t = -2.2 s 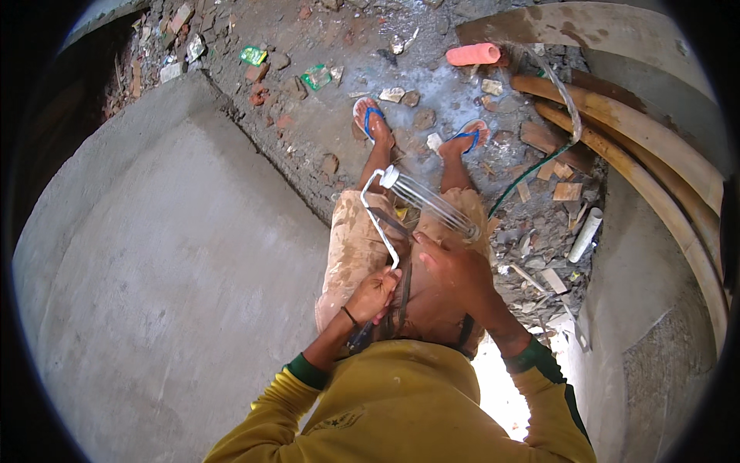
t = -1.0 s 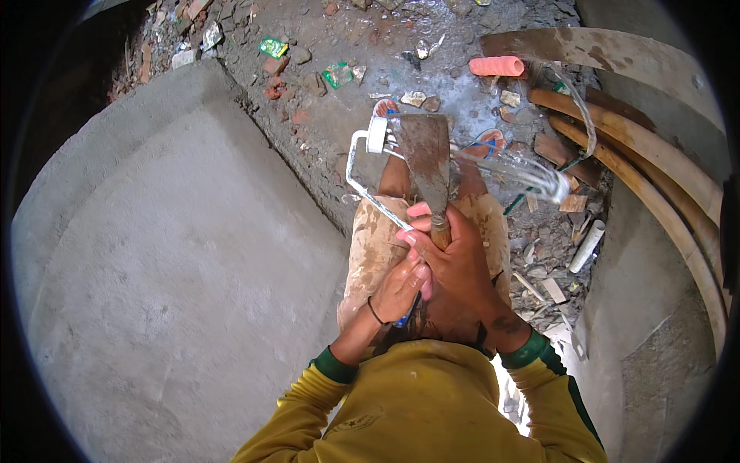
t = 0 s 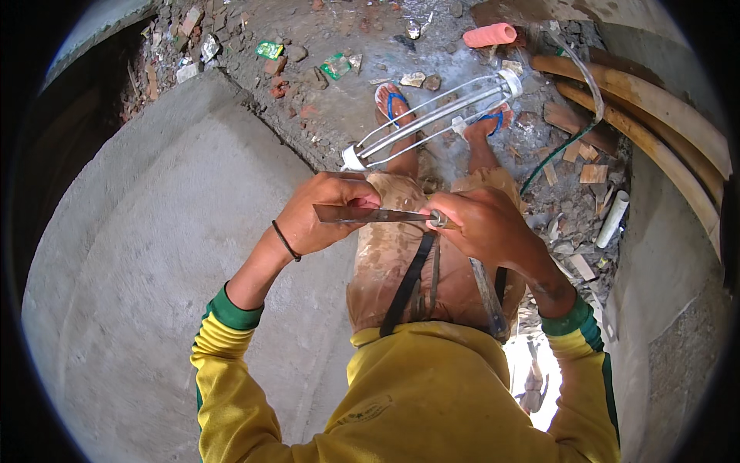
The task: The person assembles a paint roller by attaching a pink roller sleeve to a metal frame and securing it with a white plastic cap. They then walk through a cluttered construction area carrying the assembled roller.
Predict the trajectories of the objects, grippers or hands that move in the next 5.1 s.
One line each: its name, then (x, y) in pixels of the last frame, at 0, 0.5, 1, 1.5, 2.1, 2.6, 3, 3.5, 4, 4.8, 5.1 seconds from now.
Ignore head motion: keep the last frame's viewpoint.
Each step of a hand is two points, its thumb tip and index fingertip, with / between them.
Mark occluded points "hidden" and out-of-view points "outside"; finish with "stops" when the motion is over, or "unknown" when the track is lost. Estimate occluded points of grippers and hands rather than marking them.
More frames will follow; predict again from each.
paint roller frame with blue handle: (393, 206) (405, 182) (445, 154) (556, 111) (572, 75) (576, 81) (556, 168) (596, 184) (662, 163) (660, 156) (661, 153)
metal scraper: (387, 215) (393, 178) (515, 131) (588, 85) (590, 40) (585, 54) (577, 178) (616, 189) (677, 198) (670, 163) (684, 169)
pink roller sleeve: (489, 35) (489, 35) (489, 35) (489, 35) (489, 35) (494, 34) (523, 52) (579, 62) (578, 71) (555, 52) (551, 56)
left hand: (363, 214)/(371, 201) (367, 177)/(373, 161) (349, 120)/(338, 107) (505, 106)/(500, 105) (574, 55)/(572, 45) (516, 44)/(497, 23) (535, 61)/(533, 47) (590, 78)/(591, 56) (582, 90)/(591, 74) (574, 80)/(590, 72) (574, 85)/(588, 75)
right hand: (437, 226)/(434, 209) (433, 198)/(437, 185) (470, 187)/(468, 173) (557, 101)/(557, 93) (574, 52)/(579, 53) (569, 71)/(572, 68) (557, 182)/(558, 187) (597, 183)/(594, 185) (660, 186)/(643, 173) (656, 169)/(652, 147) (669, 169)/(668, 151)

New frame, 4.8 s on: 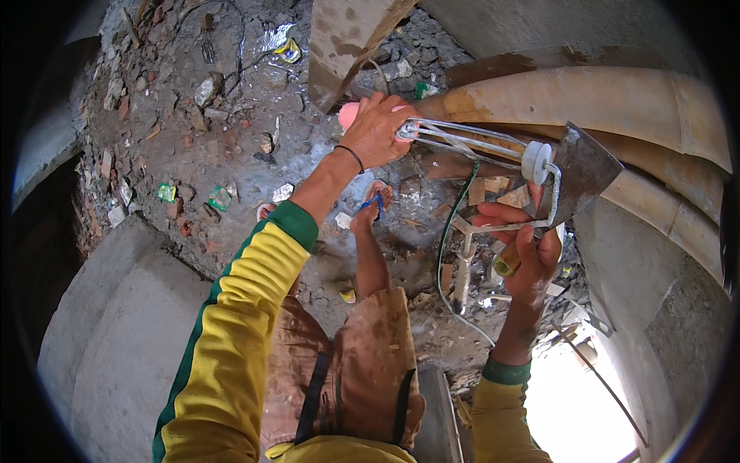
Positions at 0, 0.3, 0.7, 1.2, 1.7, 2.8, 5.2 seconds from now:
paint roller frame with blue handle: (541, 191) (543, 185) (529, 222) (517, 236) (582, 331) (411, 282) (385, 95)
metal scraper: (564, 191) (593, 184) (595, 206) (593, 223) (690, 349) (449, 178) (472, 226)
pink roller sleeve: (370, 118) (365, 126) (367, 143) (332, 177) (339, 238) (347, 241) (374, 121)
left hand: (403, 141)/(418, 117) (404, 147)/(416, 124) (409, 174)/(431, 138) (386, 208)/(410, 140) (258, 159)/(311, 165) (282, 217)/(304, 229) (385, 138)/(371, 107)
right hand: (533, 222)/(528, 179) (559, 208)/(559, 169) (540, 234)/(544, 203) (538, 240)/(535, 219) (638, 362)/(629, 311) (444, 203)/(425, 200) (465, 234)/(467, 225)

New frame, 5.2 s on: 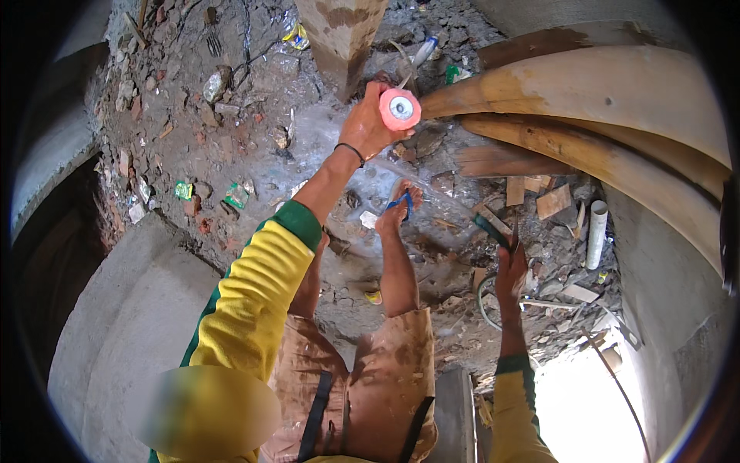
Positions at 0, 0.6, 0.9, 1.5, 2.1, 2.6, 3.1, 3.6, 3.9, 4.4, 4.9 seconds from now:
paint roller frame with blue handle: (410, 76) (403, 136) (402, 118) (404, 103) (412, 118) (426, 199) (365, 184) (359, 182) (380, 178) (356, 203) (328, 239)
metal scraper: (515, 237) (508, 291) (485, 285) (505, 261) (527, 258) (519, 306) (488, 301) (484, 317) (487, 328) (468, 331) (450, 334)
pink roller sleeve: (399, 109) (400, 139) (396, 157) (430, 122) (432, 161) (421, 175) (394, 166) (379, 166) (386, 151) (366, 193) (331, 213)
green water hose: (497, 235) (493, 266) (469, 264) (493, 237) (507, 240) (508, 291) (480, 286) (477, 309) (479, 325) (466, 323) (433, 336)
left hand: (412, 130)/(394, 92) (402, 159)/(401, 123) (400, 142)/(380, 123) (407, 117)/(398, 104) (388, 157)/(392, 138) (401, 211)/(415, 201) (368, 170)/(362, 210) (367, 185)/(366, 210) (396, 211)/(389, 212) (333, 251)/(324, 240) (339, 262)/(338, 261)
right hand: (505, 247)/(508, 235) (502, 286)/(508, 272) (481, 288)/(491, 272) (498, 257)/(505, 246) (513, 260)/(521, 249) (512, 309)/(519, 297) (480, 312)/(497, 296) (475, 333)/(493, 317) (477, 340)/(493, 329) (458, 336)/(472, 323) (441, 349)/(454, 342)

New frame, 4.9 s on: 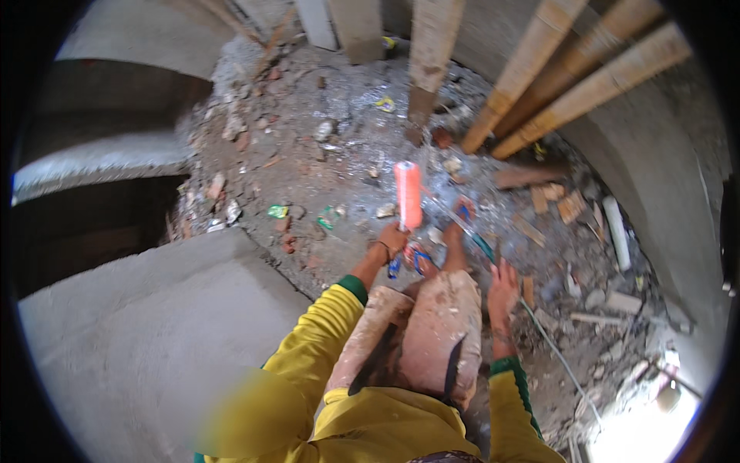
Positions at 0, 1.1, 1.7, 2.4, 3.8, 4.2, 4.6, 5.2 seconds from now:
paint roller frame with blue handle: (405, 214) (408, 200) (415, 197) (407, 200) (420, 213) (415, 216) (404, 222) (392, 221)
metal scraper: (498, 255) (489, 256) (496, 259) (500, 273) (503, 262) (493, 251) (479, 264) (468, 254)
pink roller sleeve: (408, 194) (410, 179) (418, 180) (421, 163) (434, 187) (431, 189) (418, 194) (406, 187)
green water hose: (486, 249) (478, 250) (479, 251) (483, 261) (492, 259) (488, 258) (478, 273) (498, 264)
left hand: (412, 231)/(411, 234) (418, 214)/(414, 219) (427, 214)/(420, 217) (418, 223)/(409, 224) (409, 234)/(402, 225) (407, 239)/(400, 230) (401, 246)/(393, 239) (396, 244)/(384, 241)
right hand: (495, 273)/(503, 262) (486, 275)/(496, 260) (491, 275)/(503, 262) (493, 283)/(505, 268) (500, 273)/(508, 263) (495, 264)/(501, 261) (486, 273)/(488, 269) (462, 263)/(463, 260)

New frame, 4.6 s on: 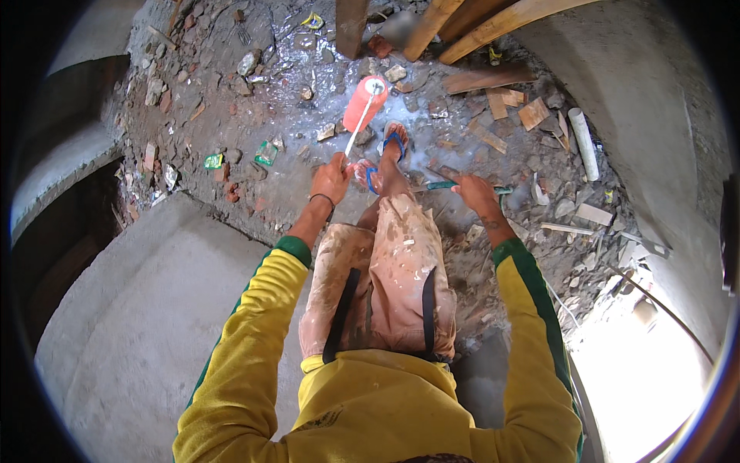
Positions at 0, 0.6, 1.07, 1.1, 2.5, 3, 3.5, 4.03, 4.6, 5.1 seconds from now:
paint roller frame with blue handle: (353, 139) (338, 140) (331, 145) (328, 147) (343, 94) (420, 125) (539, 168) (614, 196) (623, 249) (624, 267)
metal scraper: (446, 177) (432, 166) hidden hidden (425, 310) (465, 328) (460, 329) (515, 331) (527, 352) (534, 365)
pink roller sleeve: (365, 104) (350, 99) (346, 102) (341, 102) (376, 94) (445, 126) (538, 177) (605, 203) (612, 254) (618, 270)
green water hose: (445, 185) (464, 171) (427, 149) (423, 144) (516, 221) stops
left hand: (353, 166)/(343, 160) (346, 165)/(332, 163) (342, 172)/(330, 173) (340, 174)/(328, 175) (335, 133)/(325, 116) (404, 153)/(395, 132) (523, 174)/(516, 163) (600, 201)/(603, 199) (619, 247)/(622, 244) (615, 275)/(619, 265)
right hand: (456, 187)/(457, 182) (427, 176)/(427, 173) (428, 155)/(431, 148) (431, 154)/(432, 146) (416, 327)/(422, 311) (445, 334)/(449, 327) (455, 330)/(452, 327) (516, 329)/(510, 328) (516, 334)/(515, 332) (533, 365)/(532, 364)

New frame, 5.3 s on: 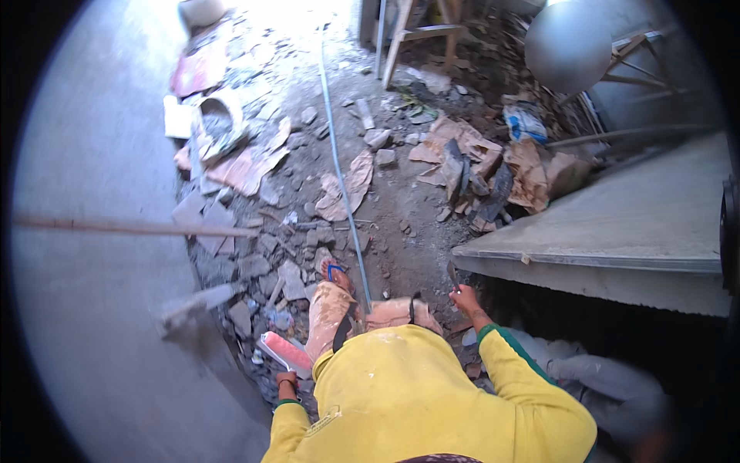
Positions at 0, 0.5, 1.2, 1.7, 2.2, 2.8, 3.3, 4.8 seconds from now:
paint roller frame with blue handle: (281, 361) (244, 253) (247, 183) hidden hidden (280, 79) (253, 52) outside
metal scraper: (453, 278) (417, 249) (477, 49) outside outside outside hidden hidden
pink roller sleeve: (286, 353) (256, 245) (256, 175) (247, 94) (246, 36) (289, 75) (258, 50) outside
left hand: (294, 369)/(293, 376) (251, 270)/(248, 276) (255, 191)/(253, 201) (250, 106)/(249, 110) (256, 37)/(254, 42) (299, 75)/(301, 80) (266, 48)/(264, 54) outside
right hand: (449, 294)/(452, 293) (419, 262)/(423, 265) (466, 55)/(467, 59) (375, 44)/(378, 48) outside outside (353, 9)/(355, 11) outside

